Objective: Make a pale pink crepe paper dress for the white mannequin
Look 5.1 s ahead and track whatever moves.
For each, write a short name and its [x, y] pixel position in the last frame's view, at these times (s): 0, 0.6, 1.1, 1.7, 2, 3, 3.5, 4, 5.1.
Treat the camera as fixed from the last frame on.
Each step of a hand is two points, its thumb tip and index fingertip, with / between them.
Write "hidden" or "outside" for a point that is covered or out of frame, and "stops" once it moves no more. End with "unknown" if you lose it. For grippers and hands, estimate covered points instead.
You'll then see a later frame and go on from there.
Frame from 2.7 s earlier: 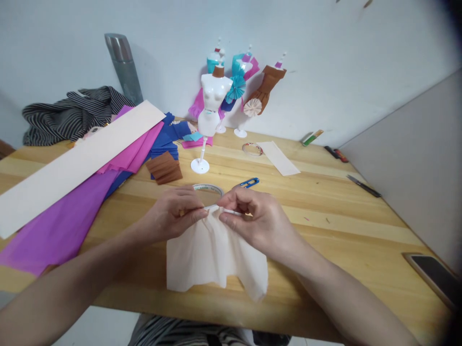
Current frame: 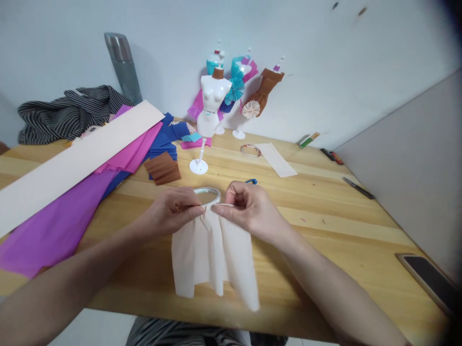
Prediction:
pleated pale pink crepe paper: [214, 253] [219, 253] [219, 251] [217, 248] [217, 246] [218, 249] [217, 249] [222, 267] [214, 276]
thin white tape roll: [204, 197] [204, 198] [205, 199] [203, 198] [205, 197] [207, 198] [208, 201] [213, 206] [209, 215]
left hand: [206, 208]/[191, 220] [205, 209]/[193, 221] [207, 212]/[195, 222] [207, 214]/[198, 224] [205, 211]/[197, 221] [207, 213]/[198, 224] [208, 217]/[198, 226] [207, 213]/[200, 226] [211, 225]/[198, 232]
right hand: [213, 207]/[231, 210] [218, 213]/[221, 220] [218, 210]/[227, 212] [215, 210]/[227, 207] [221, 208]/[233, 210] [220, 209]/[229, 211] [216, 216]/[233, 206] [230, 219]/[223, 206] [219, 227]/[218, 217]

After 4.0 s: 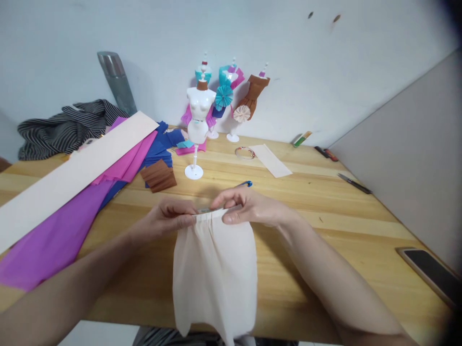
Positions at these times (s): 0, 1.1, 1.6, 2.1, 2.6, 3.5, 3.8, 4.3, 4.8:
pleated pale pink crepe paper: [215, 271] [207, 281] [209, 256] [208, 255] [206, 255] [211, 259] [208, 256] [210, 255] [211, 259]
thin white tape roll: [205, 211] [202, 221] [203, 208] [196, 204] [195, 204] [197, 210] [198, 206] stops
left hand: [198, 219]/[193, 232] [202, 230]/[192, 238] [202, 225]/[195, 233] [199, 219]/[187, 230] [200, 219]/[189, 229] [203, 229]/[195, 237] [201, 222]/[193, 231] stops
right hand: [221, 223]/[216, 210] [211, 232]/[211, 221] [216, 215]/[210, 200] [212, 213]/[218, 212] [212, 215]/[215, 220] [207, 221]/[218, 218] [207, 217]/[218, 213] [208, 215]/[216, 222] [207, 218]/[218, 216]

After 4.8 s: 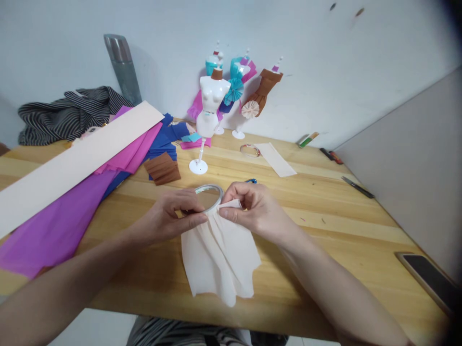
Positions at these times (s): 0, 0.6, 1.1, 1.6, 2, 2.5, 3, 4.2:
pleated pale pink crepe paper: [218, 254] [220, 255] [219, 254] [218, 256] [219, 257] [220, 255] [227, 252] [227, 252]
right hand: [216, 213]/[226, 211] [216, 213]/[230, 211] [219, 211]/[225, 216] [218, 213]/[222, 219] [216, 212]/[227, 211] [213, 212]/[232, 211] [217, 209]/[231, 210] [218, 207]/[234, 203]

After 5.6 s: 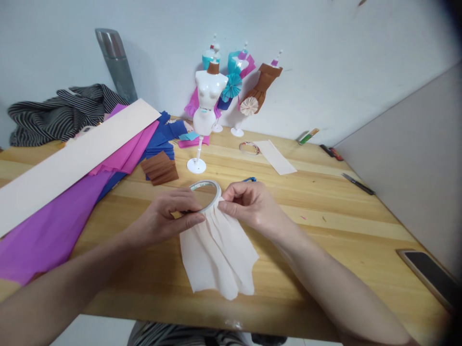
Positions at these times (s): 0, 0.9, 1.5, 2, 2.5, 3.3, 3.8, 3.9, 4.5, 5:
pleated pale pink crepe paper: [218, 252] [224, 250] [221, 252] [209, 281] [202, 284] [196, 244] [197, 242] [197, 240] [195, 231] [195, 238]
thin white tape roll: [204, 197] [204, 196] [202, 200] [206, 210] [210, 211] [208, 191] [211, 187] [212, 187] [215, 185] [216, 175]
left hand: [204, 218]/[200, 224] [202, 216]/[201, 221] [206, 220]/[200, 228] [203, 225]/[194, 231] [198, 225]/[202, 222] [189, 185]/[188, 186] [190, 184]/[185, 188] [189, 183]/[185, 184] [182, 195]/[186, 195] [176, 171]/[168, 157]
right hand: [213, 208]/[226, 210] [215, 207]/[229, 209] [213, 205]/[228, 208] [220, 217]/[222, 214] [226, 209]/[222, 221] [226, 199]/[217, 203] [230, 205]/[220, 201] [233, 208]/[219, 200] [233, 212]/[218, 191] [244, 184]/[228, 189]

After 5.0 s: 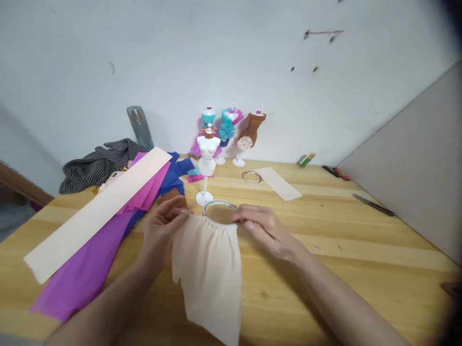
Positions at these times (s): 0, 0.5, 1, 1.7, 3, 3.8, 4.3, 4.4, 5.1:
pleated pale pink crepe paper: [208, 273] [216, 243] [223, 260] [196, 261] stops
thin white tape roll: [221, 213] [229, 199] [221, 207] [220, 210] stops
blue thread snips: [253, 211] [253, 211] [253, 211] [253, 211] [246, 213] [234, 217] [215, 217] stops
left hand: [189, 212]/[182, 199] [197, 212]/[189, 205] [201, 230]/[193, 224] [179, 222]/[172, 218] [179, 225]/[173, 223] stops
right hand: [244, 222]/[232, 226] [249, 205]/[239, 211] [241, 211]/[225, 214] [226, 220]/[224, 224] [251, 213]/[242, 208] [227, 222]/[231, 226] [215, 220]/[219, 218] [214, 222]/[218, 218] [213, 224]/[216, 217]

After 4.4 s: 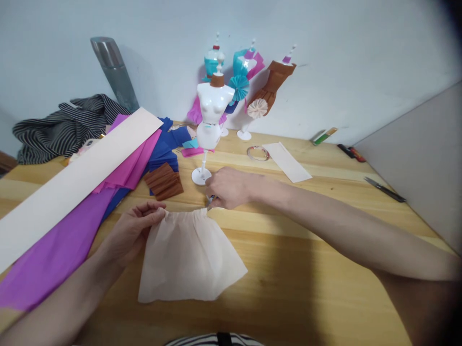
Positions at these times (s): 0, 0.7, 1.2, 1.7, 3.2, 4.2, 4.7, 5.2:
pleated pale pink crepe paper: [188, 258] [188, 257] [185, 254] [184, 257] [219, 219] [212, 163] [216, 163] [217, 162]
blue thread snips: [213, 201] [212, 201] [230, 200] [246, 214] [267, 224] stops
left hand: [166, 212]/[162, 208] [167, 211]/[162, 207] [163, 211]/[159, 207] [162, 215]/[158, 208] [184, 175]/[178, 170] [188, 117]/[181, 115] [189, 119]/[182, 115] [189, 116]/[185, 111]
right hand: [211, 205]/[216, 200] [209, 207]/[213, 199] [226, 203]/[231, 201] [249, 220]/[244, 209] [245, 176]/[250, 180] [242, 127]/[246, 133] [239, 120]/[243, 127] [236, 114]/[240, 122]

